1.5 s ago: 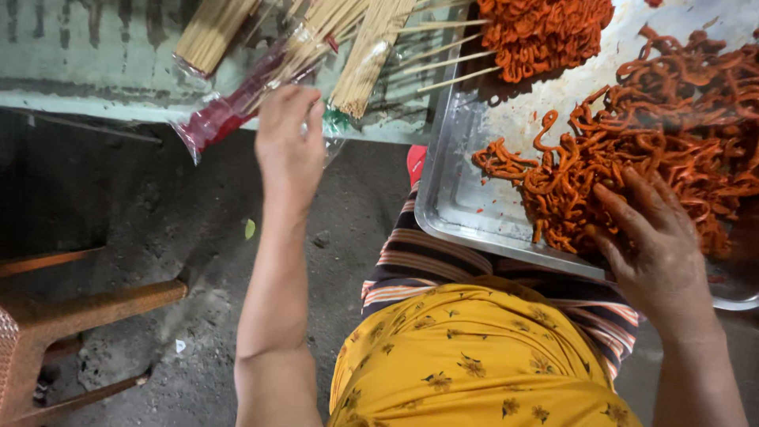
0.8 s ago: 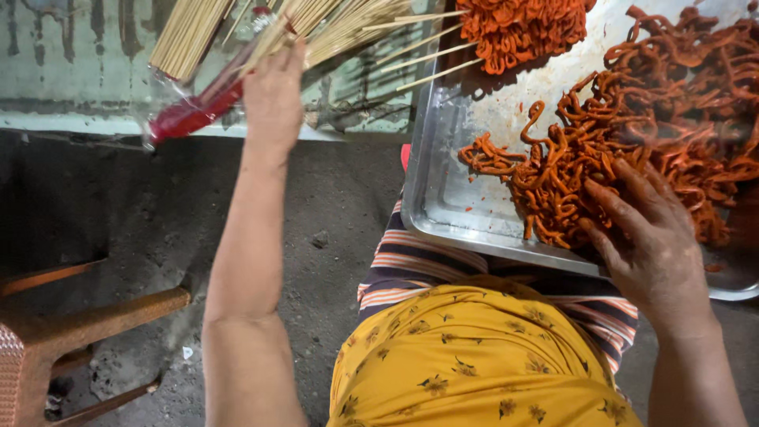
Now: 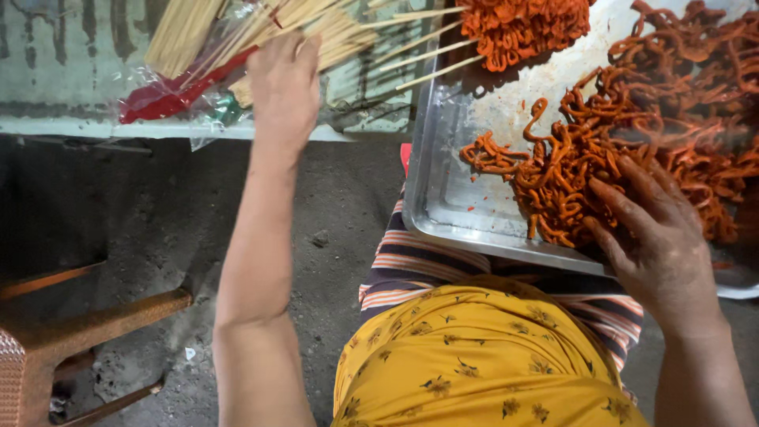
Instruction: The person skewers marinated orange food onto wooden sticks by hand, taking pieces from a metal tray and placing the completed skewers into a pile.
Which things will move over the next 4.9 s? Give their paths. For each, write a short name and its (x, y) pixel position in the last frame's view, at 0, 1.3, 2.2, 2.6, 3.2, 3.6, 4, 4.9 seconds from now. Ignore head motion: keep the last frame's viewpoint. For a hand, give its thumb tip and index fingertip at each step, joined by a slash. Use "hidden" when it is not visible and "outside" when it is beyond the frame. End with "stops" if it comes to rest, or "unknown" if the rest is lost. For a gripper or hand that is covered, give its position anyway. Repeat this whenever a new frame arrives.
wooden skewer: hidden hidden (472, 252) (459, 240) (459, 239) (456, 234) stops
pack of skewers in green-tipped plastic: (318, 50) (325, 33) stops
left hand: (318, 60)/(314, 37) (366, 126)/(362, 117) (449, 263)/(455, 260) (444, 254)/(450, 250) (443, 251)/(449, 248) (440, 249)/(446, 246) (439, 247)/(445, 244) (437, 245)/(443, 240)
right hand: (592, 224)/(599, 181) (658, 208)/(674, 193) (722, 172)/(737, 149) (723, 142)/(728, 124) (664, 120)/(674, 112) (739, 158)/(721, 144) (649, 172)/(658, 152) (735, 174)/(745, 159)

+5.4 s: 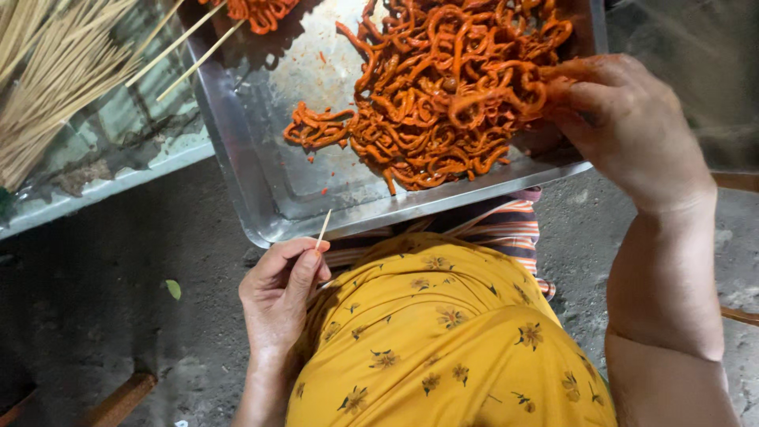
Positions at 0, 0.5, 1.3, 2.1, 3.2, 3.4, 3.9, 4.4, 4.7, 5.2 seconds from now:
wooden skewer: (323, 231) (326, 230) (359, 191) (363, 179) (350, 173) (350, 175) (367, 182) (366, 181) (362, 182) (353, 183)
strand of orange marinated food: (504, 95) (469, 112) (409, 138) (392, 140) (391, 142) (400, 139) (386, 129) (382, 114) (388, 116) (375, 138)
left hand: (313, 256)/(319, 246) (319, 256)/(321, 242) (340, 213)/(336, 198) (347, 207)/(344, 190) (341, 194)/(335, 178) (337, 194)/(331, 176) (357, 203)/(351, 187) (356, 207)/(350, 186) (354, 209)/(350, 186) (344, 209)/(342, 186)
right hand: (554, 111)/(554, 89) (488, 136)/(485, 108) (436, 135)/(428, 109) (419, 153)/(409, 124) (413, 160)/(407, 124) (426, 151)/(426, 115) (419, 126)/(387, 132) (422, 129)/(404, 120) (423, 134)/(408, 121) (412, 151)/(401, 139)

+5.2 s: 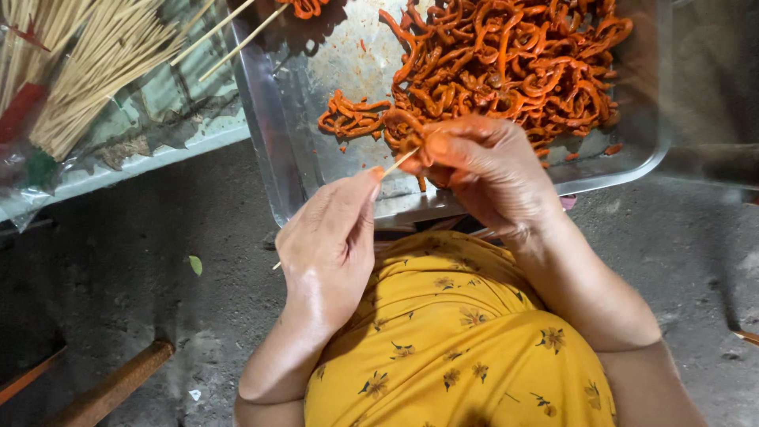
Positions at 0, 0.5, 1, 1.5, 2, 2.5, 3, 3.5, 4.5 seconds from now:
wooden skewer: (385, 173) (409, 191) (393, 178) stops
strand of orange marinated food: (409, 130) (437, 165) (429, 150) (426, 152) (423, 156) (414, 156) (417, 155) (412, 153) (412, 147)
left hand: (374, 198)/(376, 175) (383, 210)/(394, 189) (372, 203)/(381, 178) (371, 207)/(382, 179) (382, 203)/(386, 182) (378, 193)/(378, 179) (379, 199)/(379, 181) (376, 194)/(374, 177) (380, 201)/(382, 178)
right hand: (446, 146)/(435, 133) (455, 120)/(417, 111) (462, 135)/(450, 119) (462, 139)/(455, 123) (444, 152)/(439, 131) (439, 168)/(435, 151) (458, 136)/(456, 112) (452, 150)/(453, 123) (442, 153)/(445, 132)

